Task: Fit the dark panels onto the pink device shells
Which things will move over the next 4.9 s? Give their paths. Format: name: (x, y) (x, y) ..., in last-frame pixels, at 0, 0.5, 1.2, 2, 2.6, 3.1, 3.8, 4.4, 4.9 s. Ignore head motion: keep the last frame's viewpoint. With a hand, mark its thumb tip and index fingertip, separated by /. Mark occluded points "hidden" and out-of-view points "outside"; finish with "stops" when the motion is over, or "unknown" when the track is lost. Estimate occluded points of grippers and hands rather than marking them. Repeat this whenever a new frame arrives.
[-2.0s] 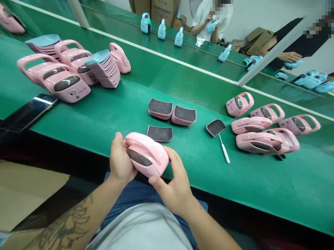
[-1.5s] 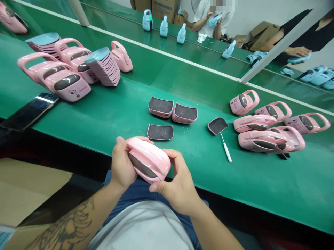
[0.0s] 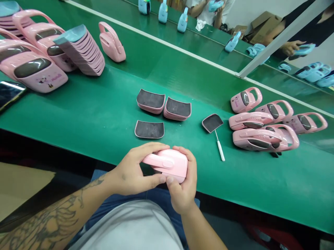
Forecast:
pink device shell with handle: (167, 165) (167, 165) (169, 161) (193, 171) (217, 127) (203, 79) (214, 80) stops
pink device shell with handle: (112, 42) (112, 42) (112, 42) (112, 42) (112, 42) (112, 42) (112, 42) (115, 59) (119, 83)
dark panel with pink rim: (149, 129) (149, 129) (149, 129) (149, 129) (149, 129) (145, 132) (171, 129) (175, 128) (178, 128)
left hand: (165, 178)/(170, 149) (165, 176)/(168, 148) (163, 183)/(170, 143) (174, 178)/(187, 153) (142, 129)/(142, 121) (131, 121)/(137, 125) (141, 90)/(143, 89) unknown
right hand: (169, 175)/(178, 151) (169, 175)/(178, 151) (169, 180)/(183, 145) (203, 185)/(207, 162) (211, 137)/(222, 121) (206, 76)/(211, 77) (190, 122)/(155, 125) unknown

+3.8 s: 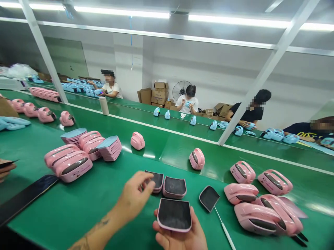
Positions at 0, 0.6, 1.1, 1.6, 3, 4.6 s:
pink device shell with handle: (138, 141) (138, 156) (139, 181) outside outside (145, 243)
dark panel with pink rim: (174, 215) (177, 214) (180, 214) outside outside (147, 248)

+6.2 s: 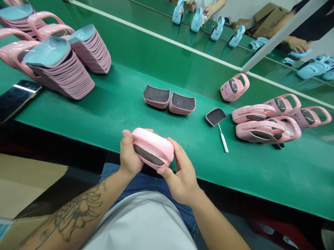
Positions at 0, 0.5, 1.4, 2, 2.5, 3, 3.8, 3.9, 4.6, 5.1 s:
pink device shell with handle: (152, 149) (157, 141) outside (215, 17) (222, 22) outside stops
left hand: (125, 128)/(151, 132) (129, 117)/(157, 129) (173, 111)/(181, 111) unknown
right hand: (156, 169)/(168, 139) (161, 161)/(170, 136) (205, 68)/(210, 67) (191, 77)/(205, 72) (198, 76)/(204, 74) (211, 71)/(215, 70) (182, 116)/(176, 117) (179, 119)/(174, 119) (174, 125)/(173, 124) (176, 121)/(174, 123)

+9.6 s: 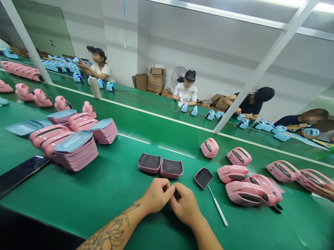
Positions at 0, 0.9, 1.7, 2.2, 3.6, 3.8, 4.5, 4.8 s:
left hand: (173, 187)/(166, 195) (173, 187)/(166, 195) (173, 187)/(165, 195) (173, 187)/(165, 195) (173, 188)/(165, 195) (173, 188)/(165, 195) (173, 188)/(165, 194) (166, 179)/(162, 185)

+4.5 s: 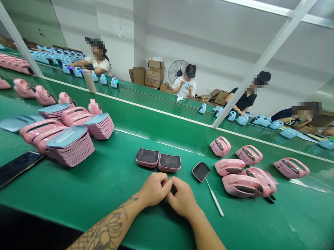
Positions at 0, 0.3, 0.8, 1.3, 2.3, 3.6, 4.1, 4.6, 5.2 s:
dark panel with pink rim: (148, 156) (148, 156) (149, 156) (146, 150) (172, 174) (181, 175) (184, 174) (186, 173) (181, 176)
pink device shell with handle: (95, 107) (95, 107) (95, 107) (95, 107) (95, 107) (95, 107) hidden hidden (115, 190)
left hand: (170, 181)/(162, 188) (164, 173)/(160, 179) (140, 153)/(139, 150) (135, 149)/(134, 147) (162, 166)/(161, 163) (121, 107)/(117, 109) unknown
right hand: (167, 187)/(167, 190) (168, 188)/(166, 184) (167, 189)/(164, 185) (166, 189)/(163, 186) (185, 182)/(172, 167) (195, 170)/(175, 165) unknown

